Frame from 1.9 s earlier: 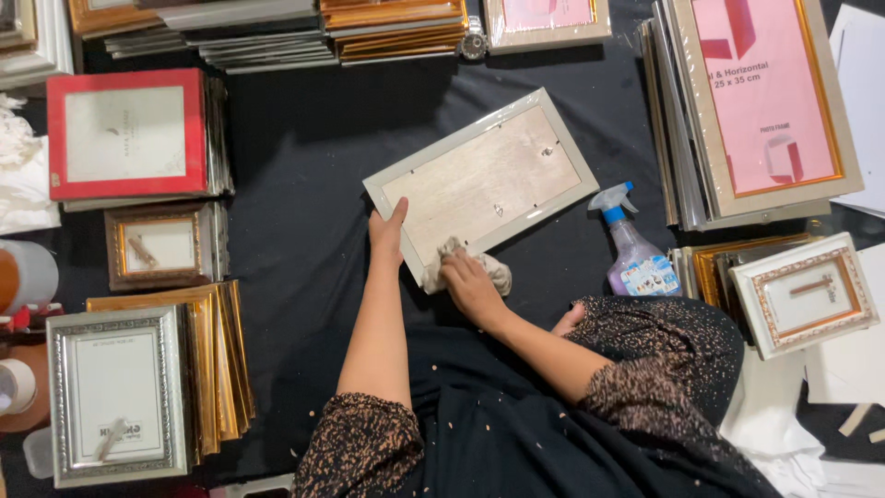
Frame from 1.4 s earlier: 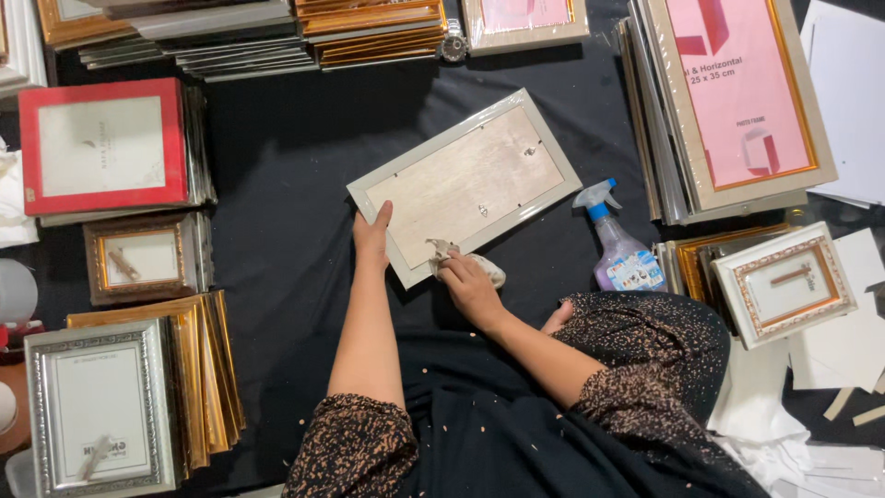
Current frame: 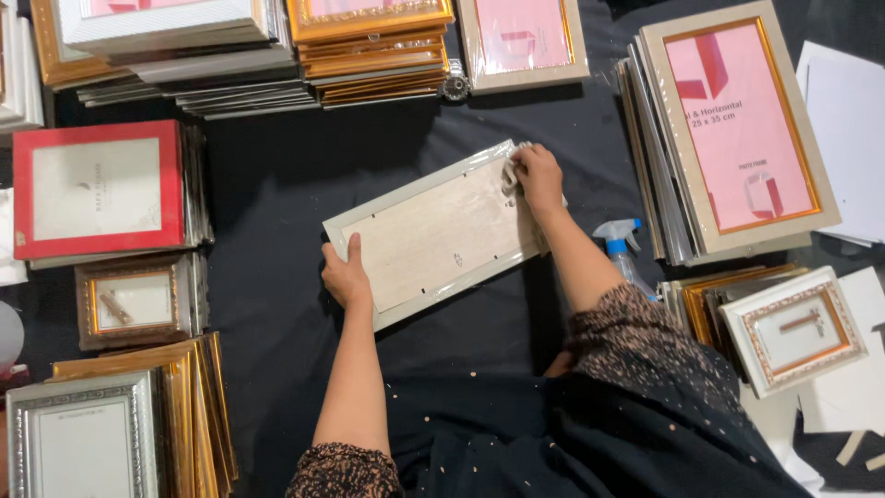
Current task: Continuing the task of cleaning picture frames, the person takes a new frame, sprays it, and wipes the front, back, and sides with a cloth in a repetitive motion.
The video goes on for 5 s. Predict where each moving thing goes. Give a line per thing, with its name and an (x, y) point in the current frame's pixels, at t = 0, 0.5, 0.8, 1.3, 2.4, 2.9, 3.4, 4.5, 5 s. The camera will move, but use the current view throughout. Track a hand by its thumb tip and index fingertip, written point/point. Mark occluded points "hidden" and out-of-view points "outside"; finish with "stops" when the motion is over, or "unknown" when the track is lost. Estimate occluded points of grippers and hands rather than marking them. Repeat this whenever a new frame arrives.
beige cleaning cloth: (517, 173) (552, 242) (519, 169) (554, 250) (396, 233) (391, 271) (444, 289) (514, 263) (449, 227)
left hand: (358, 235)/(340, 253) (354, 232)/(341, 252) (356, 233)/(342, 253) (355, 232)/(341, 252) (314, 244)/(339, 244) (300, 253)/(346, 247) (359, 244)/(340, 249) stops
right hand: (515, 167)/(514, 159) (554, 244)/(544, 233) (519, 169)/(512, 159) (560, 243)/(551, 236) (356, 262)/(342, 254) (363, 305)/(354, 309) (437, 323)/(414, 313) (493, 276)/(483, 257) (431, 246)/(422, 220)

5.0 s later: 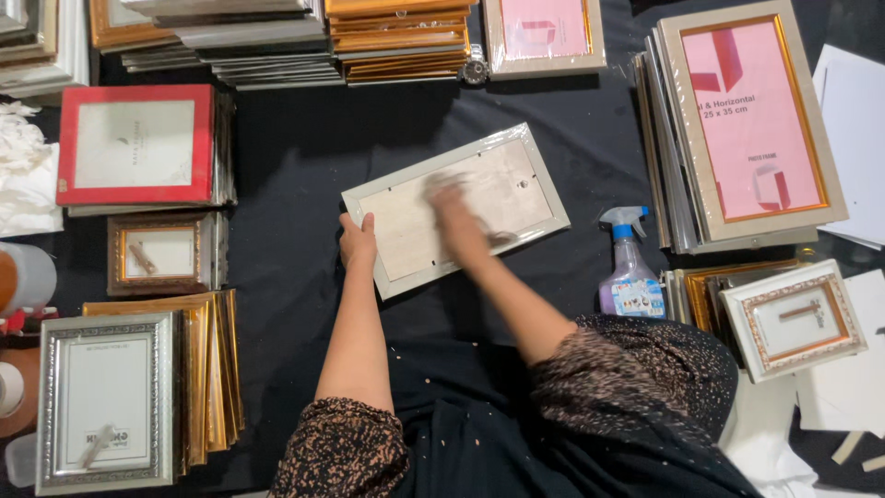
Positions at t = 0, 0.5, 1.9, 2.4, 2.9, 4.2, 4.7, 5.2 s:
long black picture frame with pink insert and cream back: (456, 209) (456, 208) (465, 211) (466, 224) (480, 225) stops
beige cleaning cloth: (456, 202) (514, 170) (532, 262) (543, 240) (471, 209) (596, 190) (384, 219) (592, 198)
left hand: (367, 213)/(352, 217) (369, 211)/(354, 215) (362, 210)/(354, 212) (381, 237)/(357, 223) (383, 234)/(368, 224) (382, 236)/(367, 228) (374, 238)/(361, 225) (382, 233)/(365, 224)
right hand: (438, 220)/(431, 194) (521, 168)/(509, 161) (545, 249)/(543, 243) (564, 240)/(578, 204) (479, 231)/(471, 206) (602, 214)/(610, 182) (375, 245)/(354, 222) (616, 194)/(622, 174)

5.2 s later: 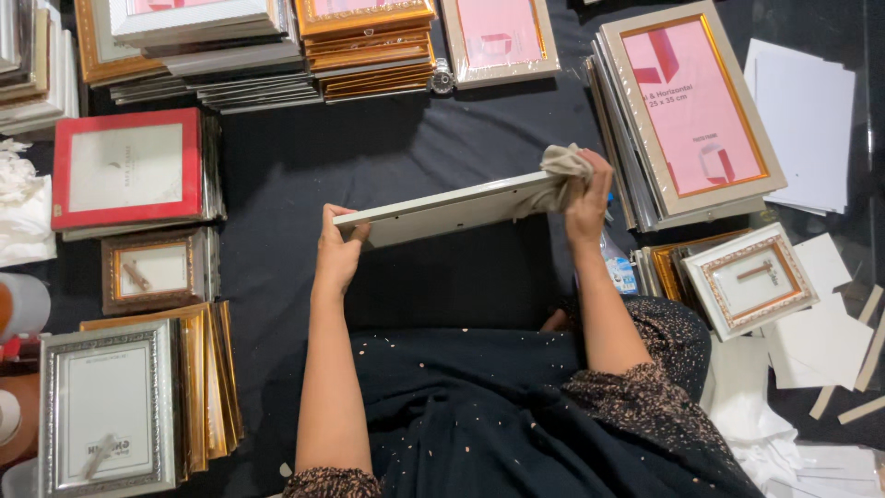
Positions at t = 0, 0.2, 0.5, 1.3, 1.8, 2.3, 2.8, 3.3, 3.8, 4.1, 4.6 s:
long black picture frame with pink insert and cream back: (463, 209) (458, 204) (415, 207) (409, 215) (401, 200) (432, 181) (411, 176) (412, 174) (419, 174) (422, 175) (420, 195)
beige cleaning cloth: (557, 177) (565, 163) (523, 177) (512, 199) (523, 163) (423, 181) (447, 191) (462, 171) (477, 152) (462, 182) (473, 139)
left hand: (369, 225)/(353, 218) (358, 219)/(344, 211) (307, 216)/(290, 205) (493, 183)/(495, 186) (489, 169)/(488, 162) (433, 207)/(414, 177) (424, 218)/(436, 211) (441, 223)/(454, 200) (449, 222)/(460, 200) (451, 229)/(458, 212) (415, 253)/(420, 235)
right hand: (578, 171)/(581, 153) (582, 157)/(584, 142) (542, 166)/(538, 157) (527, 188)/(532, 176) (549, 165)/(542, 147) (443, 220)/(422, 175) (458, 227)/(447, 199) (480, 189)/(496, 157) (495, 161)/(509, 132) (481, 191)/(493, 160) (509, 119)/(482, 136)

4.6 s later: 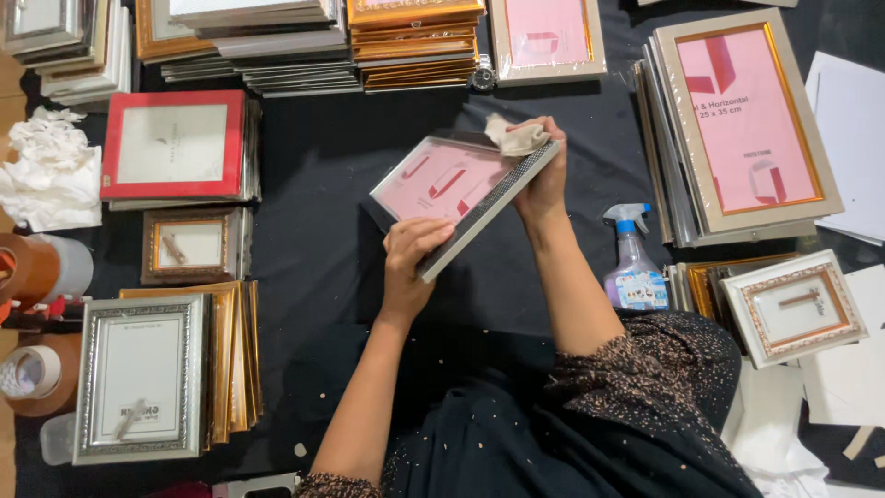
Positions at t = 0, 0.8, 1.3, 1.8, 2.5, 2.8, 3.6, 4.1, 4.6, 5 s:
long black picture frame with pink insert and cream back: (456, 191) (474, 183) (481, 178) (494, 181) stops
beige cleaning cloth: (514, 137) (460, 188) (491, 176) (477, 171) (470, 211) (495, 174) (572, 102) (446, 197) (560, 137) (463, 189)
left hand: (448, 248)/(455, 231) (434, 252)/(422, 218) (434, 242)/(434, 221) (440, 243)/(441, 222) (431, 243)/(432, 224) (433, 242)/(436, 222) (426, 246)/(429, 227) (421, 245)/(422, 236) (429, 249)/(432, 228) (426, 248)/(428, 230)
right hand: (554, 119)/(524, 135) (425, 209)/(426, 208) (534, 162)/(502, 168) (484, 176)/(483, 174) (417, 236)/(414, 223) (511, 154)/(509, 145) (582, 108)/(577, 99) (418, 227)/(418, 213) (566, 122)/(571, 122) (444, 206)/(451, 206)

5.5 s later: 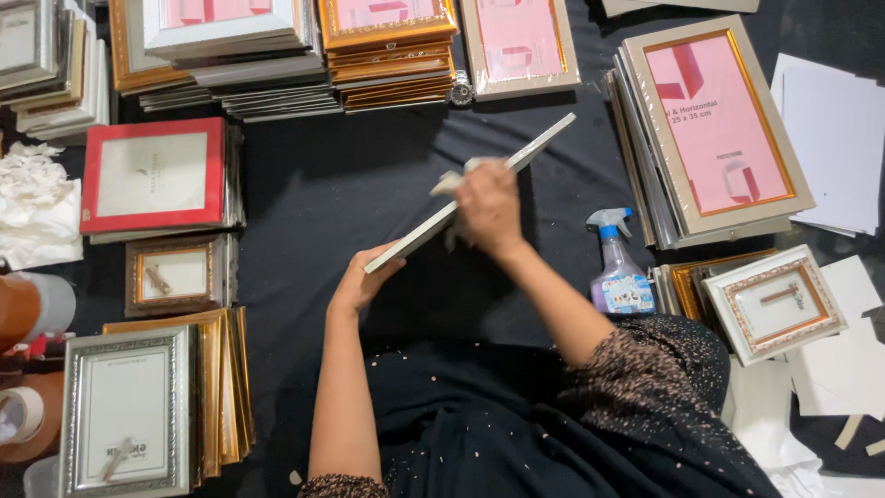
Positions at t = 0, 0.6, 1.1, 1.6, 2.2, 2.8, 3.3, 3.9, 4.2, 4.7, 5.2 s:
long black picture frame with pink insert and cream back: (470, 195) (469, 192) (470, 194) (471, 200) (470, 198) (451, 192) (447, 199) (451, 219) (458, 233) (453, 235) (458, 218)
beige cleaning cloth: (456, 194) (555, 123) (406, 243) (550, 132) (587, 165) (458, 229) (450, 208) (462, 262) (543, 167) (530, 175) (478, 252)
left hand: (409, 263)/(408, 243) (410, 260)/(410, 240) (401, 268)/(401, 262) (417, 265)/(418, 243) (391, 226)/(344, 202) (447, 232)/(450, 212) (428, 241)/(434, 224) (448, 261)/(459, 244) (459, 268)/(471, 244) (456, 267)/(468, 246) (462, 262)/(468, 247)
right hand: (457, 187)/(464, 180) (538, 138)/(561, 123) (416, 231)/(407, 217) (594, 105)/(563, 102) (646, 129)/(613, 159) (472, 256)/(461, 208) (475, 243)/(445, 224) (492, 278)/(461, 264) (571, 171)/(551, 168) (559, 175)/(538, 172) (493, 281)/(471, 264)

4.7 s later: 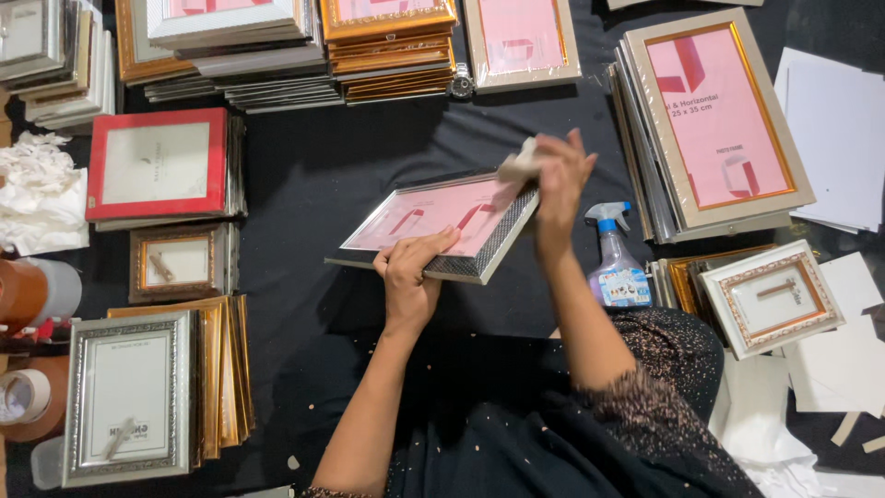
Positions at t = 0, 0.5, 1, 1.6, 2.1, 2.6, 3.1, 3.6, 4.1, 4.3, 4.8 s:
long black picture frame with pink insert and cream back: (445, 224) (450, 207) (435, 225) (496, 173) (495, 170) (473, 192) (480, 196) (478, 202) (471, 221) stops
beige cleaning cloth: (521, 165) (467, 239) (493, 171) (521, 141) (474, 181) (484, 174) (472, 203) (498, 173) (576, 210) (573, 220) (577, 224)
left hand: (448, 256)/(460, 234) (454, 251)/(460, 236) (414, 264)/(422, 245) (448, 249)/(423, 195) (426, 230)/(430, 218) (402, 255)/(403, 238) (401, 255)/(410, 235) (396, 262)/(409, 239) (389, 283)/(364, 233) (392, 267)/(352, 248) (383, 225)/(384, 228)
right hand: (550, 165)/(530, 162) (481, 267)/(461, 252) (570, 136)/(509, 162) (569, 132)/(516, 149) (429, 188)/(438, 200) (487, 172)/(482, 165) (470, 202)/(466, 194) (496, 182)/(491, 185) (571, 171)/(590, 170) (573, 182)/(585, 176) (576, 188)/(582, 180)

